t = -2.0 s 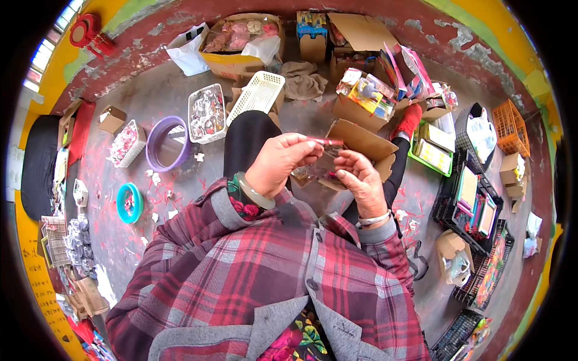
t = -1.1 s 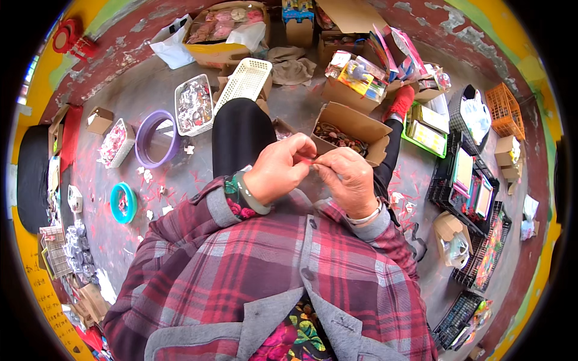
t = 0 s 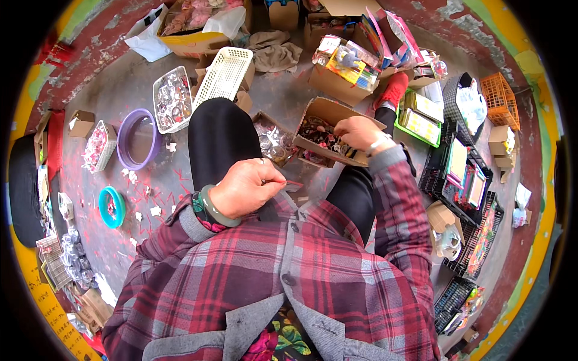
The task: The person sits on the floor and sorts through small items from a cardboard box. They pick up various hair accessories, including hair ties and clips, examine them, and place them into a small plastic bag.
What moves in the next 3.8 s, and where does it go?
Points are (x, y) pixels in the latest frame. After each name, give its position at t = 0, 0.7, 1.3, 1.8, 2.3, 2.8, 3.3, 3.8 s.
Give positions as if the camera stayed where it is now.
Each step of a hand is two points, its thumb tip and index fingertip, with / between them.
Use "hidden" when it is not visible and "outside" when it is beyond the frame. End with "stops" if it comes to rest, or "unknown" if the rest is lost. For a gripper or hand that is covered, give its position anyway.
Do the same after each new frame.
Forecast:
small clear plastic bag: (289, 191) (290, 195) (295, 199) (307, 194) (303, 198) (303, 198) (301, 191) (300, 200)
pink and white hair tie: hidden hidden (354, 143) (324, 151) (308, 166) (308, 177) (334, 166) (316, 178)
red adhesive backing strip: (292, 183) (292, 188) (297, 192) (310, 181) (310, 184) (308, 184) (298, 175) (296, 177)
left hand: (281, 185)/(283, 183) (282, 190)/(286, 188) (286, 194)/(288, 191) (298, 192)/(300, 189) (297, 192)/(302, 188) (295, 192)/(300, 188) (292, 184)/(292, 185) (297, 183)/(295, 184)
right hand: (346, 136)/(337, 131) (338, 134)/(337, 131) (370, 124)/(361, 124) (335, 146)/(329, 143) (322, 157)/(313, 149) (315, 175)/(311, 161) (347, 154)/(337, 145) (316, 186)/(310, 160)

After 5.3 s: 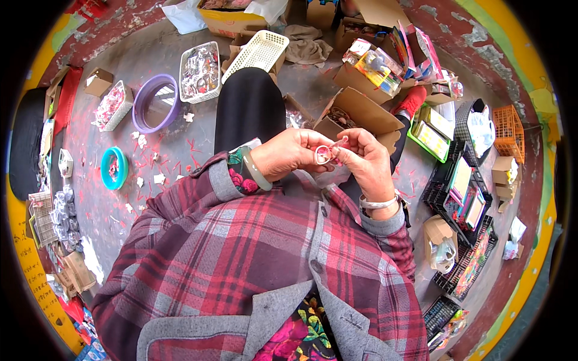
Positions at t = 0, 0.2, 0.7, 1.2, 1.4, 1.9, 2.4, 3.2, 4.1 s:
small clear plastic bag: (329, 171) (329, 172) (331, 168) (326, 167) (326, 168) (324, 160) (327, 159) (334, 162) (338, 155)
pink and white hair tie: (328, 153) (332, 152) (331, 141) (329, 144) (328, 146) (324, 153) (324, 158) (331, 162) (334, 155)
red adhesive backing strip: hidden hidden hidden hidden hidden hidden (335, 137) (346, 133) (344, 129)
left hand: (328, 159)/(337, 152) (327, 157)/(336, 153) (326, 145)/(334, 142) (327, 150)/(332, 145) (328, 150)/(333, 146) (321, 144)/(334, 137) (321, 140)/(340, 134) (337, 162)/(344, 151) (333, 134)/(343, 133)
right hand: (337, 149)/(339, 137) (337, 147)/(340, 138) (348, 152)/(350, 139) (341, 160)/(343, 149) (341, 163)/(341, 154) (340, 161)/(340, 156) (348, 162)/(348, 154) (352, 164)/(356, 158) (355, 145)/(348, 142)

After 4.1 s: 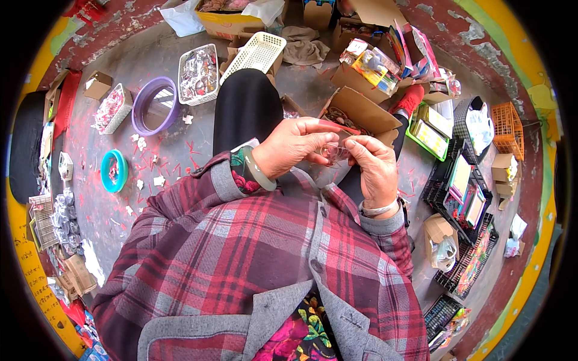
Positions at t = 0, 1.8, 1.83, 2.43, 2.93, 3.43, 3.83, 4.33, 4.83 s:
small clear plastic bag: (335, 153) (331, 162) (332, 161) (323, 163) (332, 165) (331, 165) (328, 167) (340, 171) (339, 172)
pink and white hair tie: (331, 153) (326, 161) (327, 160) (321, 161) (330, 163) (329, 164) (326, 166) (334, 171) (335, 175)
red adhesive backing strip: (340, 127) (356, 149) (360, 149) hidden hidden hidden hidden hidden hidden
left hand: (330, 133)/(340, 132) (330, 147)/(339, 152) (330, 145)/(340, 151) (322, 138)/(331, 143) (328, 139)/(337, 147) (325, 140)/(334, 147) (330, 142)/(339, 149) (336, 153)/(343, 152) (334, 150)/(343, 155)
right hand: (352, 143)/(346, 141) (368, 144)/(366, 143) (374, 144)/(372, 142) (405, 212)/(401, 212) (415, 216)/(408, 211) (398, 230)/(394, 234) (413, 181)/(407, 179) (353, 162)/(351, 153) (354, 165)/(351, 155)

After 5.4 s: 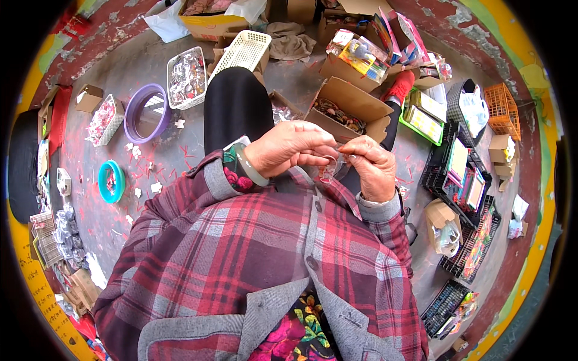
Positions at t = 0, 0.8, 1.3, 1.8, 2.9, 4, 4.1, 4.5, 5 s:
small clear plastic bag: (331, 165) (328, 160) (328, 160) (330, 156) (334, 159) (296, 144) (293, 139) (287, 129) hidden
pink and white hair tie: (328, 168) (324, 158) (325, 160) (330, 154) (333, 159) (298, 148) (295, 140) (288, 131) hidden
banded stack of clear plastic bags: (237, 145) (237, 145) (237, 145) (237, 145) hidden (235, 160) (235, 160) (235, 161) (229, 164)
left hand: (324, 138)/(335, 142) (327, 143)/(333, 147) (325, 141)/(333, 145) (329, 152)/(335, 138) (319, 148)/(321, 147) (236, 164)/(239, 171) (237, 164)/(239, 170) (238, 164)/(240, 170) (206, 142)/(214, 149)
right hand: (348, 158)/(344, 149) (342, 149)/(341, 143) (344, 153)/(342, 152) (348, 156)/(350, 152) (352, 155)/(352, 153) (303, 148)/(302, 147) (297, 140)/(296, 140) (293, 133)/(292, 128) (298, 130)/(294, 133)

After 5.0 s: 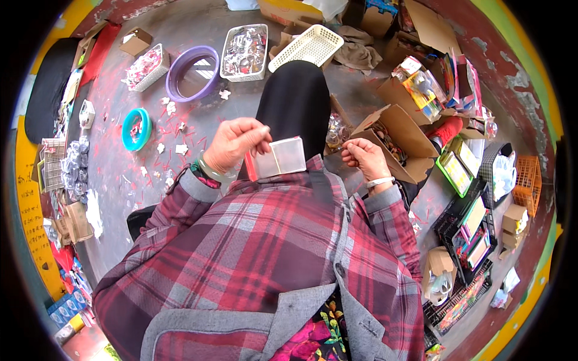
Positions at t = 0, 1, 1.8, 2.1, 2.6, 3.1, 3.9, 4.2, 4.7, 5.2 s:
banded stack of clear plastic bags: (276, 158) (281, 159) (282, 159) (283, 158) (282, 158) (283, 158) (281, 160) (298, 165) stops
small clear plastic bag: hidden hidden hidden hidden hidden (295, 155) (358, 140) (371, 135) (378, 147) (374, 149)
left hand: (262, 130)/(267, 139) (272, 158)/(267, 152) (268, 157)/(266, 152) (269, 157)/(267, 152) (269, 157)/(268, 151) (268, 158)/(267, 151) (265, 146)/(262, 140) (327, 130)/(329, 122) (364, 129)/(365, 140) (364, 138)/(364, 142)
right hand: (349, 144)/(344, 145) (309, 155)/(313, 156) (313, 160)/(317, 154) (317, 153)/(323, 147) (312, 158)/(315, 156) (317, 152)/(315, 155) (384, 144)/(381, 146) (399, 148)/(394, 148) (401, 159)/(396, 159) (395, 162)/(389, 162)

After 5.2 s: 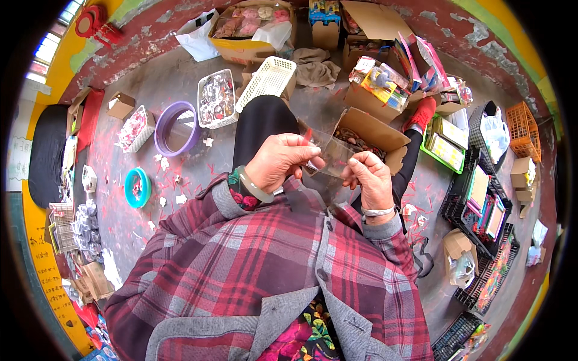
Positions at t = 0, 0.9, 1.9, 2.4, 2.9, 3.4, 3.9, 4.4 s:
small clear plastic bag: (329, 154) (315, 183) (313, 169) (316, 171) (318, 176) (321, 180) (326, 187) (331, 186)
black hair tie with silver ornament: hidden hidden hidden hidden hidden (388, 148) (358, 175) (335, 165)
left hand: (313, 148)/(316, 152) (311, 168)/(315, 160) (300, 161)/(305, 158) (307, 163)/(310, 161) (306, 168)/(308, 164) (308, 171)/(313, 168) (319, 179)/(331, 176) (321, 180)/(325, 176)
right hand: (354, 160)/(350, 162) (324, 179)/(326, 174) (392, 145)/(388, 140) (371, 161)/(360, 158) (368, 141)/(369, 139) (387, 143)/(387, 128) (359, 172)/(356, 154) (354, 158)/(342, 141)

